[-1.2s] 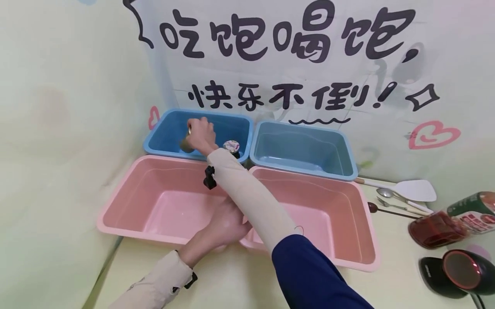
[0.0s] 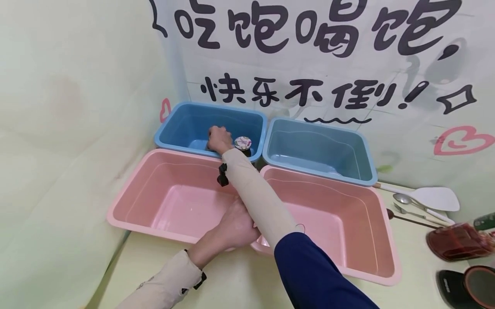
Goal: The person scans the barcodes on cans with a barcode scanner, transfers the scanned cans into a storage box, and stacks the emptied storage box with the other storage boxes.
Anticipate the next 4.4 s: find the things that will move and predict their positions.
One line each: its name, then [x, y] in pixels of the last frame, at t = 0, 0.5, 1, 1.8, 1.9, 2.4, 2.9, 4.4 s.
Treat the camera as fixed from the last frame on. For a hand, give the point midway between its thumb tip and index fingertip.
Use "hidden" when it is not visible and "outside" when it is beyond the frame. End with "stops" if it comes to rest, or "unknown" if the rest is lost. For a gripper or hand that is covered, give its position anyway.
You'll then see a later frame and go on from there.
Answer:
right hand: [209, 140] [204, 139] [202, 128] [225, 101] [234, 102] [293, 115] [357, 145] [387, 225]

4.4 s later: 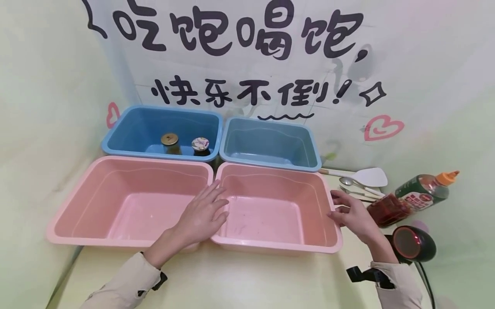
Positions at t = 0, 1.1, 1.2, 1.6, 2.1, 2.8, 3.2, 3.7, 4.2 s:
pink plastic storage box: [274, 209] [278, 213] [277, 213] [285, 221] [296, 222] [300, 226] [302, 225] [316, 205] [257, 183]
left hand: [228, 208] [231, 199] [231, 198] [237, 199] [239, 200] [242, 223] [243, 220] [232, 184] [159, 153]
right hand: [331, 203] [336, 208] [336, 208] [343, 214] [354, 216] [356, 217] [358, 217] [405, 199] [364, 159]

